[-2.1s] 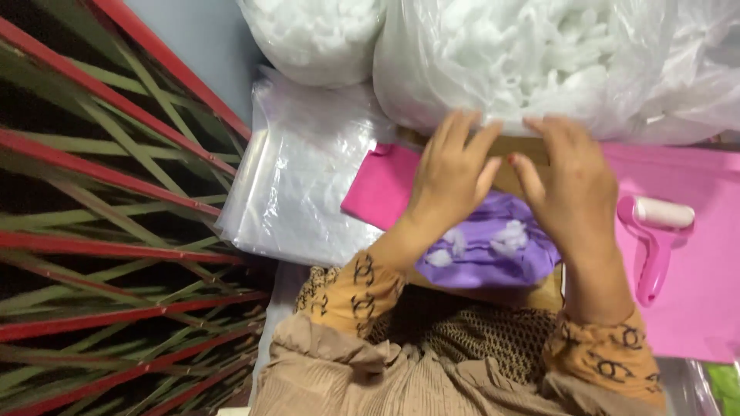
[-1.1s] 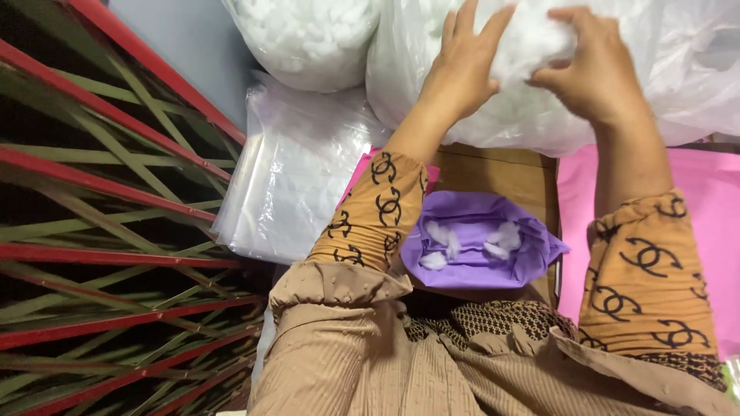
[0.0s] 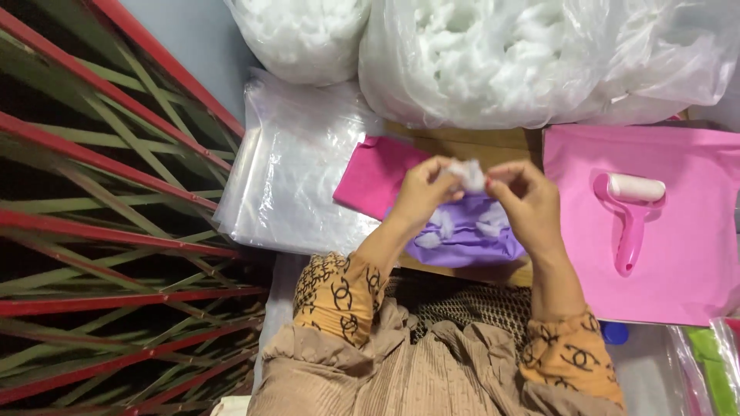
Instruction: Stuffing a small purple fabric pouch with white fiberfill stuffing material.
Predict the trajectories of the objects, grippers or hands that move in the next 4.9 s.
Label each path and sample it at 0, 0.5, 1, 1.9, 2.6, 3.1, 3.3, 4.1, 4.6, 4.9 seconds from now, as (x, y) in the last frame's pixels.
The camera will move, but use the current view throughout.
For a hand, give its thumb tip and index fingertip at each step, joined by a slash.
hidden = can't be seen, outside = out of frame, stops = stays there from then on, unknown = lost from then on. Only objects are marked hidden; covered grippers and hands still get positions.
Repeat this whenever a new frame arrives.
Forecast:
white fiberfill tuft: (467, 176) (466, 216) (468, 215) hidden hidden hidden hidden hidden hidden hidden
white fiberfill tuft: hidden hidden hidden hidden (533, 148) (472, 212) (480, 215) (467, 214) (463, 221) (469, 216)
left hand: (462, 176)/(463, 165) (447, 204)/(450, 188) (452, 205)/(454, 190) (481, 130)/(488, 68) (479, 138)/(485, 107) (477, 231)/(479, 201) (468, 224)/(471, 208) (423, 220)/(439, 224) (433, 225)/(444, 227) (417, 222)/(429, 217)
right hand: (488, 183)/(490, 170) (485, 178)/(490, 170) (482, 164)/(480, 163) (505, 126)/(528, 78) (549, 157)/(552, 142) (486, 227)/(474, 221) (499, 218)/(492, 212) (527, 216)/(516, 212) (478, 223)/(476, 218) (514, 224)/(511, 217)

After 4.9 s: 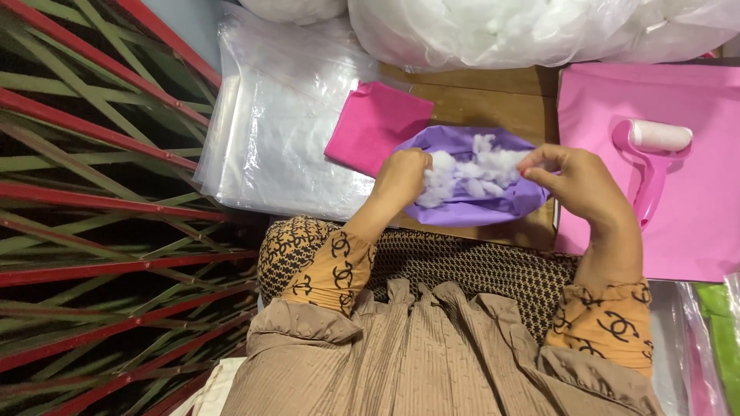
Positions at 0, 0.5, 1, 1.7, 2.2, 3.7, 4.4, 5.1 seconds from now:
left hand: (416, 179)/(429, 173) (438, 183)/(452, 182) (417, 158)/(431, 151) (447, 171)/(447, 165) (440, 163)/(440, 150) (448, 212)/(450, 195) (475, 128)/(480, 73) outside
right hand: (522, 178)/(519, 170) (475, 178)/(475, 166) (506, 173)/(514, 175) (490, 176)/(494, 170) (489, 193)/(484, 158) (473, 216)/(464, 194) (495, 142)/(503, 85) outside

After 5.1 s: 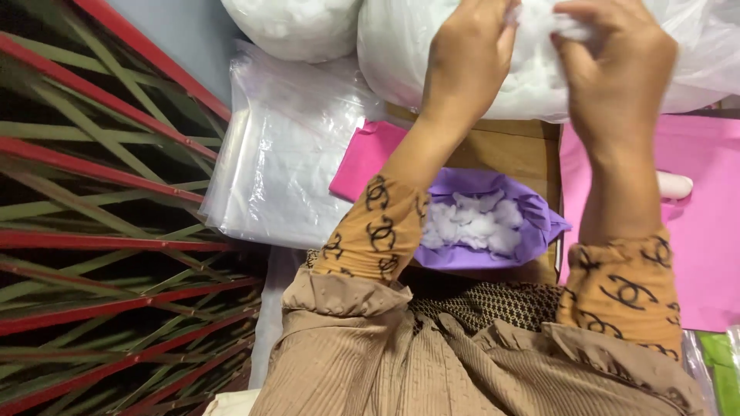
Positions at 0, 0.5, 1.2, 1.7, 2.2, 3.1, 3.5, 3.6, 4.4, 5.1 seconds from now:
white fiberfill tuft: (541, 29) (489, 206) (486, 219) (483, 221) (499, 223) (504, 223) (506, 223) (511, 224) (492, 222) (484, 221)
left hand: (512, 15)/(511, 8) (458, 203)/(462, 189) (453, 214)/(468, 199) (466, 214)/(464, 203) (462, 215)/(466, 208) (490, 226)/(496, 219) (473, 215)/(476, 209) (455, 208)/(465, 197) (498, 239)/(498, 199) (447, 233)/(458, 217)
right hand: (560, 36)/(556, 7) (512, 221)/(509, 190) (495, 226)/(506, 211) (472, 243)/(480, 207) (516, 226)/(517, 219) (497, 229)/(504, 217) (520, 224)/(527, 214) (535, 221)/(544, 210) (498, 233)/(502, 210) (520, 241)/(499, 209)

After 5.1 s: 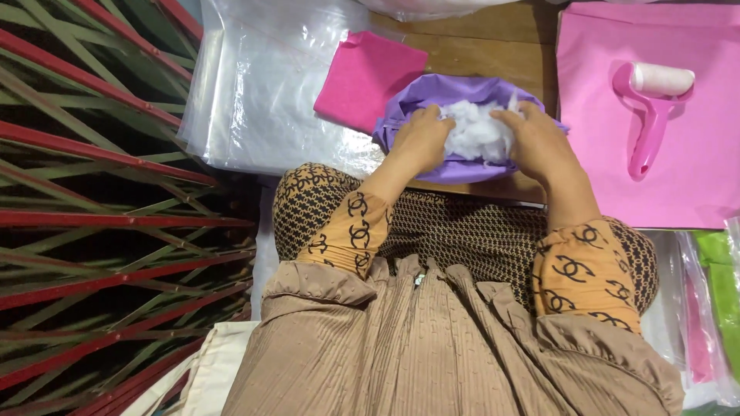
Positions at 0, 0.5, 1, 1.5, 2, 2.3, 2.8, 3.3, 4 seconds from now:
white fiberfill tuft: (478, 128) (503, 123) (484, 120) (476, 116) (476, 115) (469, 135) (492, 121) (489, 119) (470, 128)
left hand: (439, 147)/(450, 129) (490, 135)/(490, 79) (452, 114)/(469, 91) (447, 105)/(445, 97) (449, 99)/(445, 89) (426, 146)/(439, 137) (467, 122)/(474, 82) (458, 125)/(466, 91) (458, 139)/(459, 111)
right hand: (515, 145)/(493, 113) (518, 123)/(508, 106) (500, 108)/(501, 93) (503, 116)/(504, 81) (509, 120)/(511, 103) (505, 144)/(495, 114) (519, 116)/(523, 98) (524, 98)/(530, 94) (471, 139)/(478, 104)

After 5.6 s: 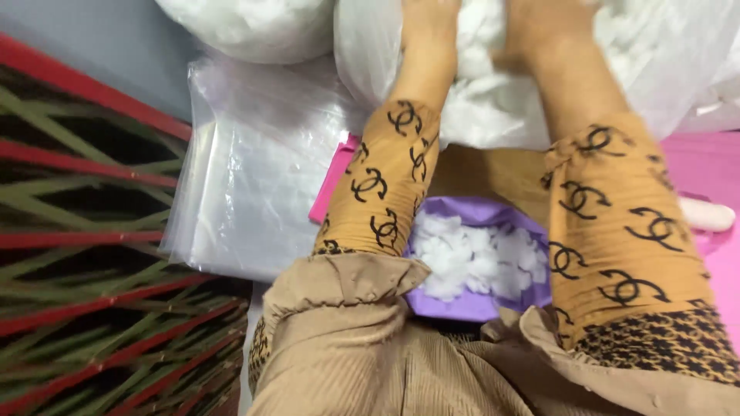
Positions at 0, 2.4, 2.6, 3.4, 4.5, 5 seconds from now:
white fiberfill tuft: hidden (558, 59) (564, 115) (470, 236) hidden hidden
white fiberfill tuft: hidden hidden hidden hidden (510, 49) (608, 113)

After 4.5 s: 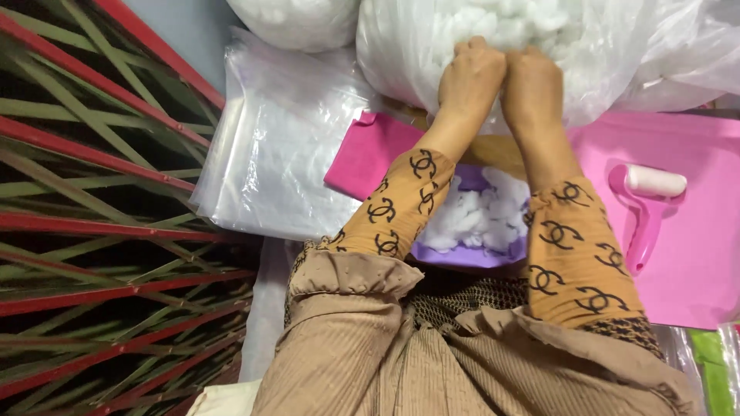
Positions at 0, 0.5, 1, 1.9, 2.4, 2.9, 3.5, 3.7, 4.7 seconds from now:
white fiberfill tuft: (504, 37) (573, 41) (464, 218) (455, 214) (461, 217) (463, 217) (484, 221) (471, 222) (478, 218)
left hand: (475, 59)/(483, 66) (528, 37)/(519, 45) (440, 204)/(444, 197) (430, 207)/(444, 192) (446, 205)/(449, 196) (441, 206)/(450, 182) (466, 219)/(465, 194) (440, 220)/(446, 206) (469, 200)/(478, 184)

